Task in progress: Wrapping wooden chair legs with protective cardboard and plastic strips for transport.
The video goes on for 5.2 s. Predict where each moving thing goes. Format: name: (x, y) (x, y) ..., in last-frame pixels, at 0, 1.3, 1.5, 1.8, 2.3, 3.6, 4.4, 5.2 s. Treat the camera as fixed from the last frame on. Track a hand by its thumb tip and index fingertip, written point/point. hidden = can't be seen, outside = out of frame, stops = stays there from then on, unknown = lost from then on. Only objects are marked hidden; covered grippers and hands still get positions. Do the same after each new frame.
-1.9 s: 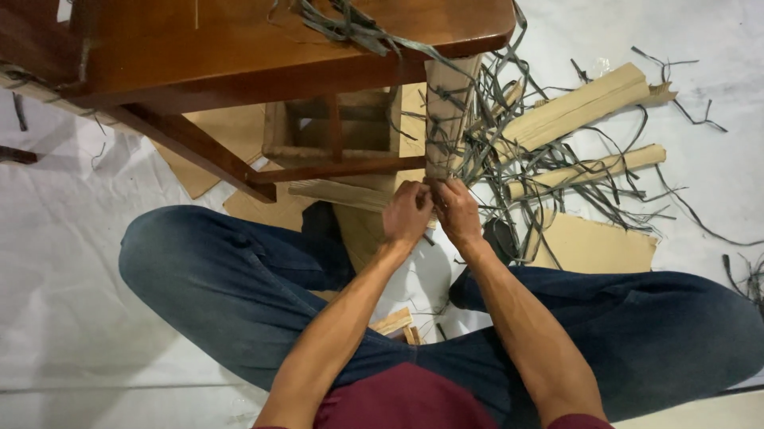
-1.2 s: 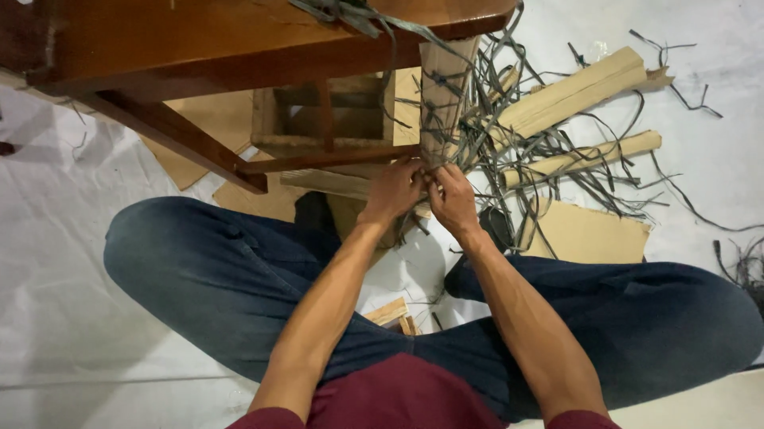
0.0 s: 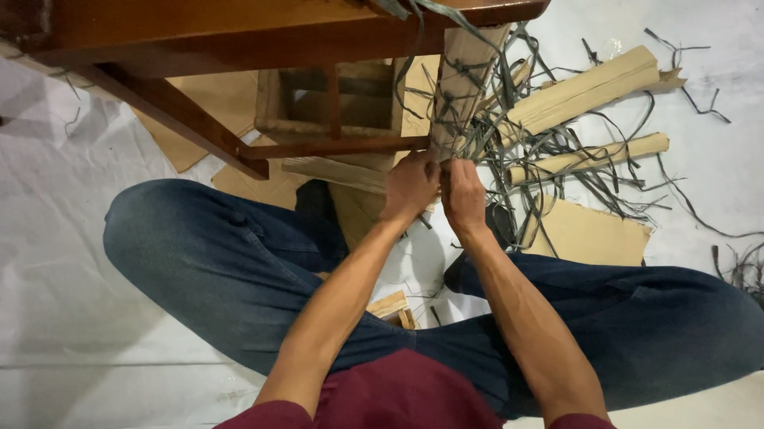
dark grey plastic tying strip: (438, 173) (431, 166) (432, 168) (433, 168) (431, 174) (435, 164) (439, 182) (434, 203)
left hand: (440, 164)/(436, 159) (416, 152)/(422, 146) (410, 146)/(413, 142) (421, 158)/(425, 157) (431, 153)/(432, 156) (433, 157)/(431, 152) (425, 158)/(424, 157) (431, 213)/(431, 210)
right hand: (445, 174)/(446, 168) (447, 160)/(451, 156) (450, 160)/(452, 163) (448, 158)/(450, 163) (438, 166)/(431, 171) (445, 156)/(438, 167) (463, 174)/(456, 178) (449, 190)/(451, 185)

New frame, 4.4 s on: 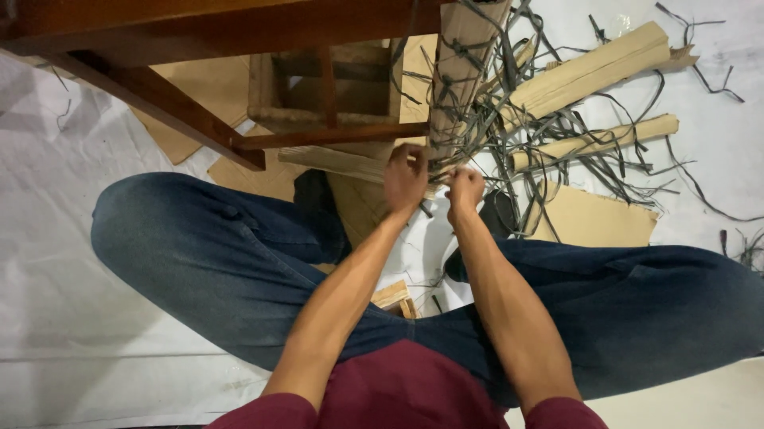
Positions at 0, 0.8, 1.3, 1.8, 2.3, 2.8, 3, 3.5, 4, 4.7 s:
dark grey plastic tying strip: (437, 174) (433, 196) (449, 182) (467, 185) (444, 197) (412, 229) (411, 228) (432, 213) (434, 210) (435, 205)
left hand: (422, 150)/(421, 150) (430, 206)/(430, 203) (425, 160)/(424, 149) (432, 179)/(441, 164) (417, 227)/(426, 215) (407, 221)/(411, 213) (407, 221)/(412, 216) (413, 226)/(415, 220) (413, 231)/(416, 226) (408, 231)/(411, 226)
right hand: (461, 166)/(455, 169) (448, 182)/(450, 177) (458, 175)/(461, 169) (453, 178)/(461, 180) (457, 184)/(452, 188) (418, 187)/(404, 189) (412, 187)/(400, 186) (497, 191)/(488, 195) (489, 173)/(482, 186) (519, 180)/(528, 176)

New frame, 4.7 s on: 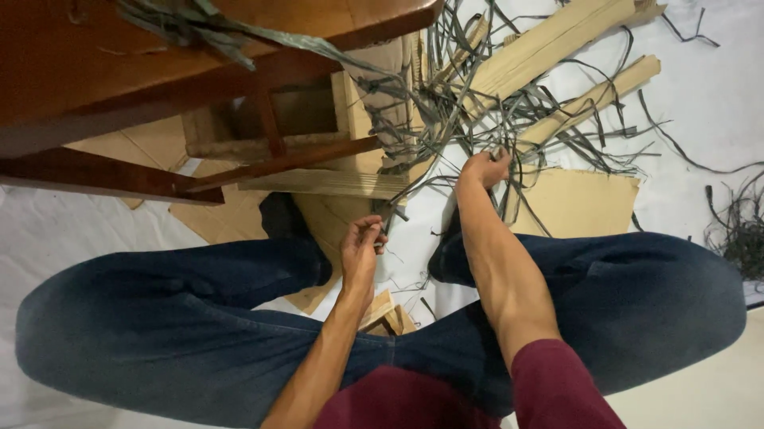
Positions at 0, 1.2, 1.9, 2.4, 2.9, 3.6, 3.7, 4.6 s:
long folded cardboard strip: (463, 50) hidden hidden outside (459, 92) (291, 162) (296, 175) (295, 196)
dark grey plastic tying strip: (406, 194) (387, 200) (383, 206) (378, 233) stops
left hand: (376, 226)/(380, 221) (365, 224)/(368, 220) (357, 222)/(360, 219) (262, 256)/(266, 245) (174, 281)/(163, 267) (283, 254)/(287, 236) (277, 256)/(277, 241) (271, 200)/(288, 194)
right hand: (494, 155)/(502, 149) (427, 56)/(430, 49) outside outside outside/(508, 52) (291, 129)/(267, 161) (315, 128)/(290, 157) (324, 197)/(334, 190)

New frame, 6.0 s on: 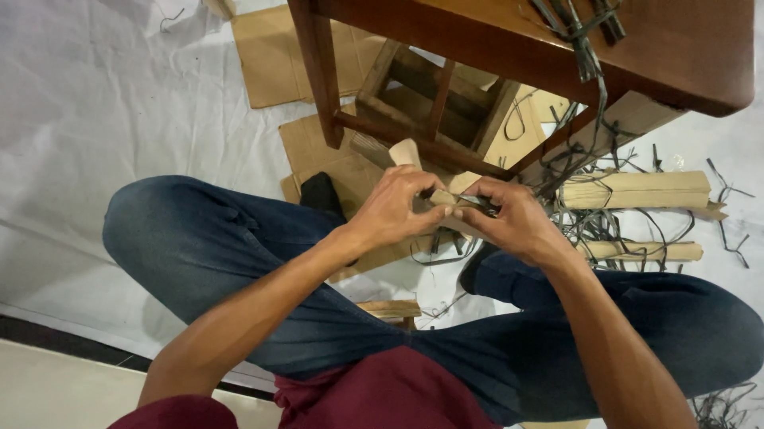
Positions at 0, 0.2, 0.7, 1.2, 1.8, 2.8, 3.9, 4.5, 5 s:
long folded cardboard strip: (442, 194) (443, 198) (441, 196) (429, 183) (406, 138) (408, 138) (411, 140) stops
small dark cutter: (475, 204) (474, 205) (466, 209) (457, 175) (456, 145) hidden hidden hidden hidden
left hand: (447, 213)/(439, 196) (448, 213)/(435, 202) (443, 198)/(442, 199) (421, 156)/(405, 165) (385, 116)/(384, 118) (366, 129)/(358, 133) (362, 133)/(350, 135) (384, 137)/(381, 119) (405, 144)/(398, 116)
right hand: (459, 214)/(460, 212) (454, 219)/(459, 210) (455, 211)/(459, 199) (454, 192)/(463, 184) (452, 153)/(459, 146) (486, 128)/(488, 128) (486, 155)/(489, 154) (474, 164)/(487, 158) (471, 165)/(486, 161)

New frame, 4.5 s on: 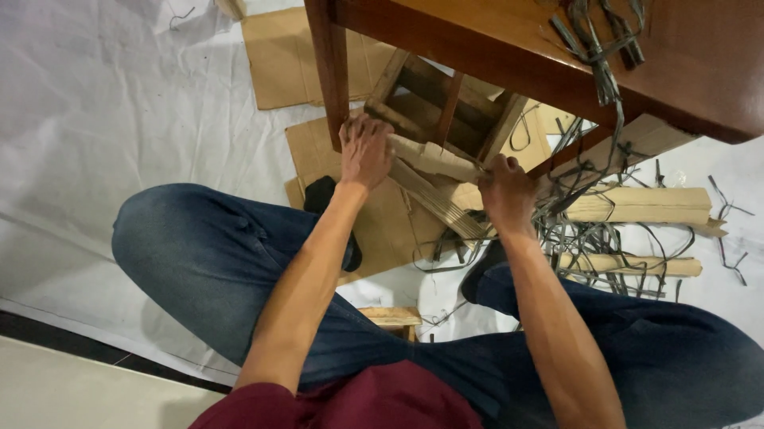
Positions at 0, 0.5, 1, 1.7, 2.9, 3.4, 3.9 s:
long folded cardboard strip: (420, 155) (419, 153) (417, 163) (403, 166) (411, 167) stops
dark grey plastic tying strip: (442, 253) (442, 253) (442, 253) (442, 253) (452, 196) (455, 205) (420, 214)
left hand: (390, 144)/(388, 127) (411, 153)/(404, 124) (409, 161)/(413, 148) (434, 186)/(445, 167) (432, 180)/(443, 154) (436, 178)/(444, 150) (435, 175)/(440, 165)
right hand: (479, 175)/(493, 170) (476, 176)/(490, 173) (470, 182)/(475, 175) (457, 187)/(462, 180) (466, 206)/(466, 208) (464, 208)/(450, 207) (402, 209)/(398, 215)

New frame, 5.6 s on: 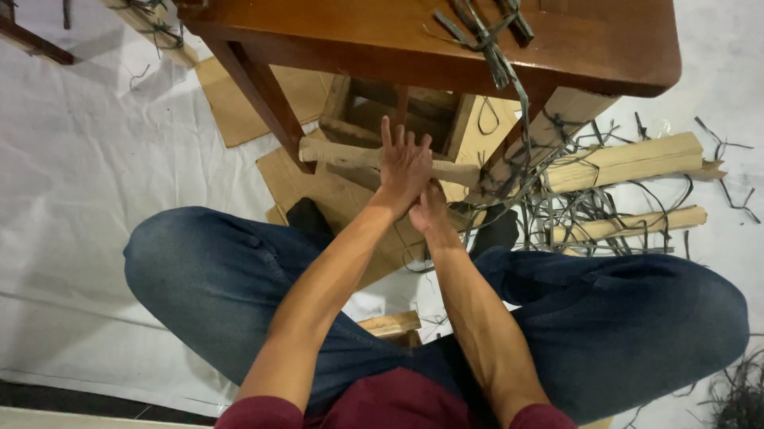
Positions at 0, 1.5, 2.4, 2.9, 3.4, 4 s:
dark grey plastic tying strip: (427, 185) (417, 135) (415, 149) (412, 173) stops
left hand: (429, 155)/(423, 136) (420, 141)/(415, 122) (414, 180)/(418, 167) (410, 174)/(409, 165) stops
right hand: (424, 173)/(416, 162) (398, 187)/(397, 184) (434, 119)/(421, 129) (421, 187)/(409, 187) (411, 182)/(403, 173) (411, 186)/(406, 178)

